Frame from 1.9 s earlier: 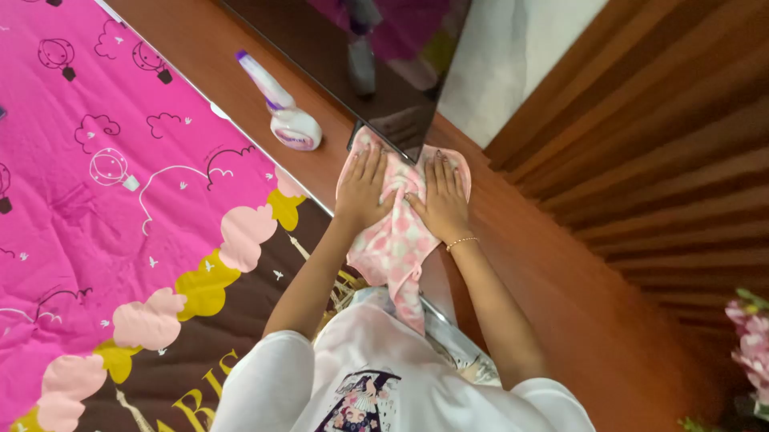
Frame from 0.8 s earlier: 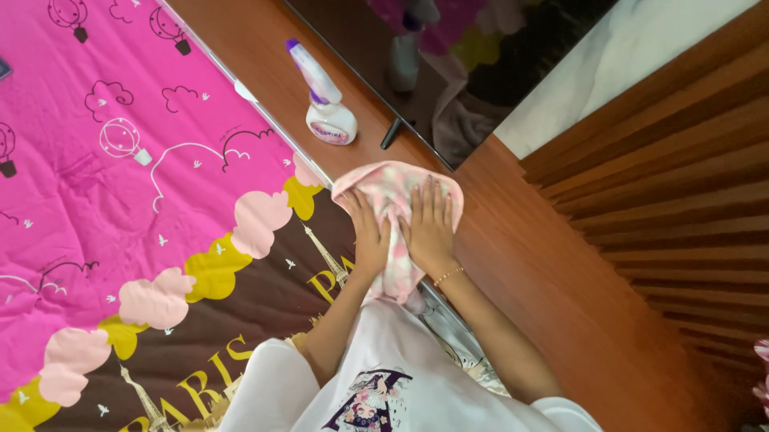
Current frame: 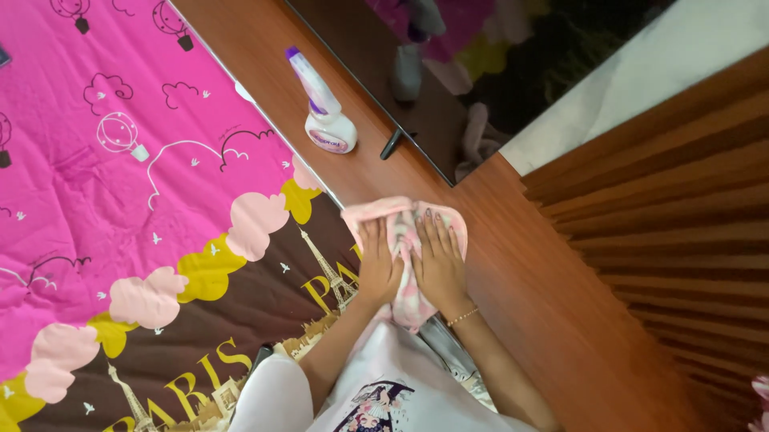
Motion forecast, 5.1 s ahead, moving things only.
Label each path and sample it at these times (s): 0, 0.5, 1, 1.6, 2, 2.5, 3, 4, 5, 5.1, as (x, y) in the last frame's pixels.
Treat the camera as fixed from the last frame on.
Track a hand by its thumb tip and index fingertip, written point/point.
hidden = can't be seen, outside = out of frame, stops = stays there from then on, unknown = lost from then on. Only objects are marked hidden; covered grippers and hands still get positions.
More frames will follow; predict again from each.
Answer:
pink and white checkered cloth: (406, 250) (401, 218) (420, 217) (453, 232) (470, 228) (482, 271) (501, 272) (536, 305) (583, 350) (591, 351)
left hand: (399, 252)/(380, 218) (403, 203)/(392, 178) (428, 182)/(428, 160) (446, 225)/(459, 186) (490, 208)/(503, 175) (473, 258)/(493, 223) (509, 258)/(526, 223) (560, 286)/(585, 263) (621, 340)/(653, 324) (625, 341)/(657, 325)
right hand: (412, 251)/(421, 219) (413, 201)/(419, 174) (434, 195)/(449, 174) (463, 236)/(499, 220) (483, 226)/(521, 205) (477, 290)/(519, 277) (519, 257)/(557, 244) (568, 296)/(604, 291) (626, 349)/(664, 356) (636, 351)/(675, 358)

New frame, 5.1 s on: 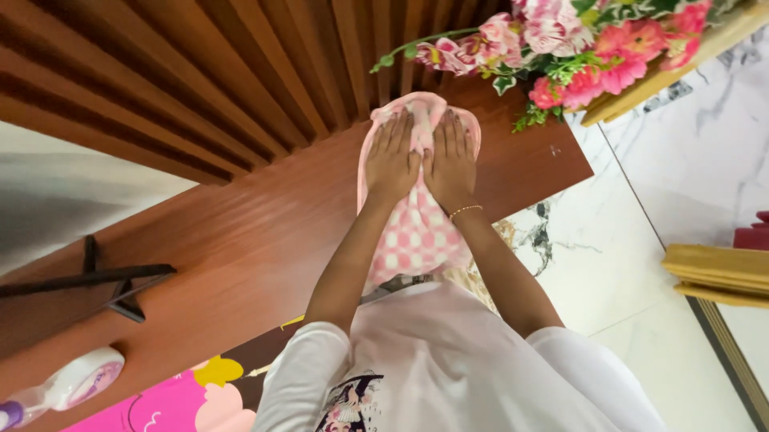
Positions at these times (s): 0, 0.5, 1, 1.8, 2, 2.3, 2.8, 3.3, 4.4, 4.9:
pink and white checkered cloth: (418, 190) (465, 203) (481, 163) (497, 169) (497, 171) (475, 188) (480, 158) (478, 157) (465, 154) (445, 182)
left hand: (416, 154)/(409, 119) (465, 206)/(465, 166) (485, 137)/(488, 99) (500, 155)/(496, 118) (501, 152)/(496, 116) (467, 192)/(465, 156) (482, 131)/(479, 93) (483, 118)/(478, 89) (462, 135)/(461, 105) (438, 136)/(433, 106)
right hand: (426, 151)/(441, 118) (479, 201)/(504, 175) (503, 136)/(537, 114) (524, 142)/(557, 124) (527, 140)/(559, 123) (487, 179)/(520, 158) (498, 115)/(532, 95) (494, 97)/(499, 80) (471, 114)/(481, 89) (448, 117)/(457, 99)

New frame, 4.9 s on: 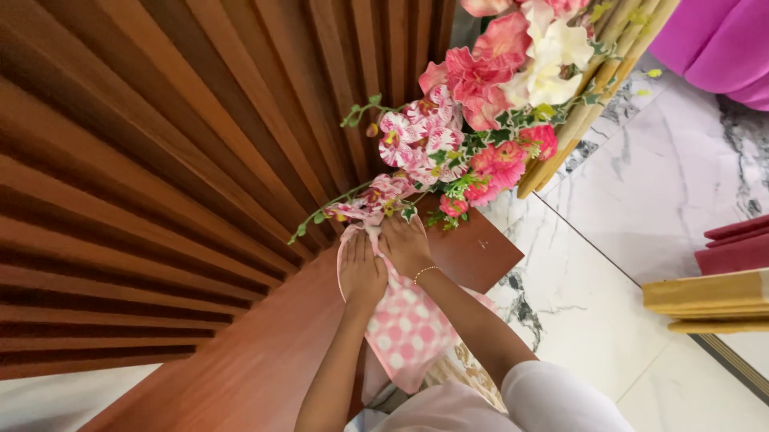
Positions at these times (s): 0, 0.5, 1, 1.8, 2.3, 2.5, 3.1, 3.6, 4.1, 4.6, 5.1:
pink and white checkered cloth: (396, 295) (387, 296) (360, 322) (362, 377) (348, 364) (341, 359) (310, 431) outside outside outside outside
left hand: (377, 257)/(364, 231) (368, 272)/(359, 245) (346, 312)/(329, 284) (352, 373)/(327, 345) (316, 336)/(285, 316) (314, 339)/(283, 318) (292, 423)/(249, 399) outside outside outside outside
right hand: (381, 237)/(384, 219) (374, 251)/(379, 227) (348, 283)/(349, 250) (351, 344)/(350, 311) (322, 318)/(318, 287) (319, 319)/(314, 288) (296, 398)/(284, 370) outside/(257, 431) outside outside outside

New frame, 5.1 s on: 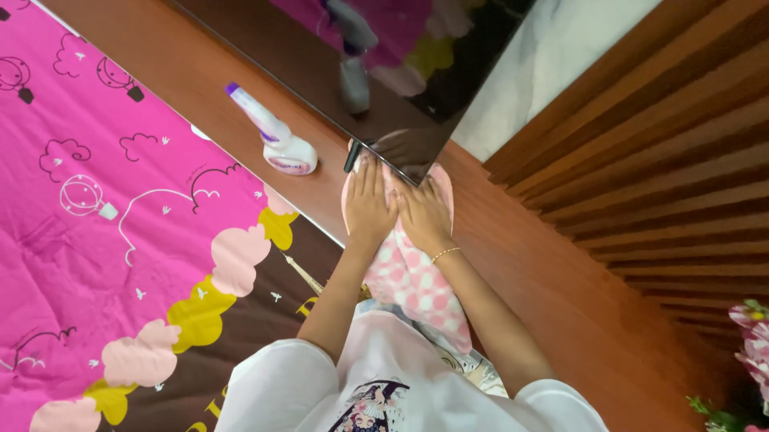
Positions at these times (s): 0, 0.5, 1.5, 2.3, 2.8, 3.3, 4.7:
pink and white checkered cloth: (402, 246) (378, 241) (522, 285) (539, 281) (553, 356) (571, 355) outside
left hand: (394, 193)/(376, 163) (377, 228)/(346, 199) (525, 277)/(531, 235) (554, 262)/(567, 226) (548, 354)/(574, 320) (574, 347)/(594, 317) outside
right hand: (398, 196)/(396, 178) (382, 233)/(378, 209) (538, 283)/(550, 259) (566, 270)/(584, 247) (565, 362)/(589, 345) (580, 354)/(616, 354) outside

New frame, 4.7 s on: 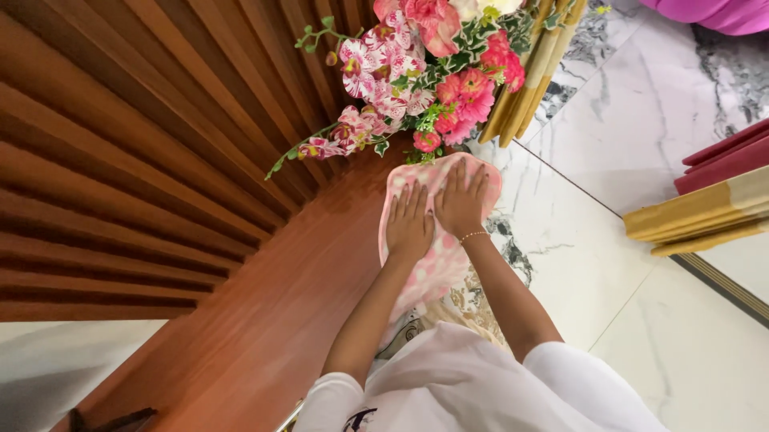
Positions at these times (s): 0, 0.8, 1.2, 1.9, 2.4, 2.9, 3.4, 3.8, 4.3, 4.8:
pink and white checkered cloth: (435, 223) (453, 218) (420, 247) (405, 214) (403, 222) (406, 227) (387, 259) (384, 257) (376, 260) (373, 253)
left hand: (430, 214)/(425, 186) (448, 210)/(444, 181) (412, 251)/(405, 221) (391, 175)/(382, 148) (387, 167)/(378, 155) (393, 183)/(385, 163) (379, 251)/(363, 222) (369, 231)/(354, 207) (369, 254)/(352, 228) (354, 237)/(340, 210)
right hand: (440, 191)/(457, 163) (462, 180)/(479, 157) (424, 226)/(433, 197) (402, 155)/(412, 131) (396, 155)/(402, 148) (404, 166)/(408, 159) (388, 233)/(389, 203) (374, 208)/(372, 184) (375, 230)/(372, 203) (360, 212)/(357, 187)

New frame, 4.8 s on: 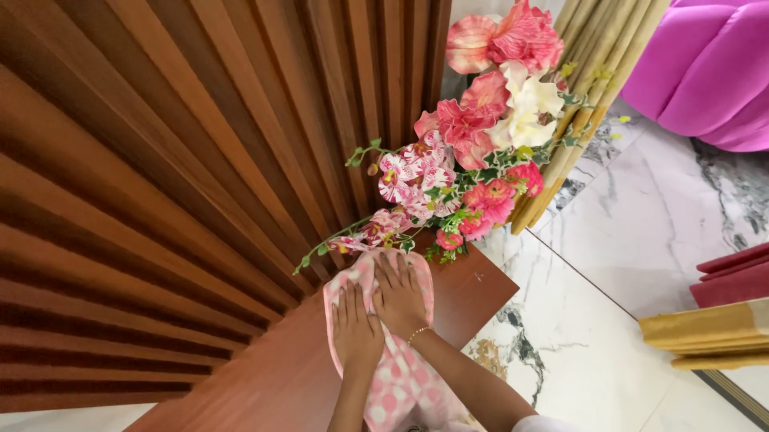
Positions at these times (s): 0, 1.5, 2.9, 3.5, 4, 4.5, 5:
pink and white checkered cloth: (387, 332) (387, 342) (350, 390) outside outside outside outside
left hand: (369, 314)/(358, 285) (364, 315)/(342, 291) (316, 363)/(287, 342) outside outside outside outside
right hand: (378, 288)/(377, 263) (366, 297)/(363, 277) (319, 341)/(314, 314) outside outside/(226, 427) outside outside

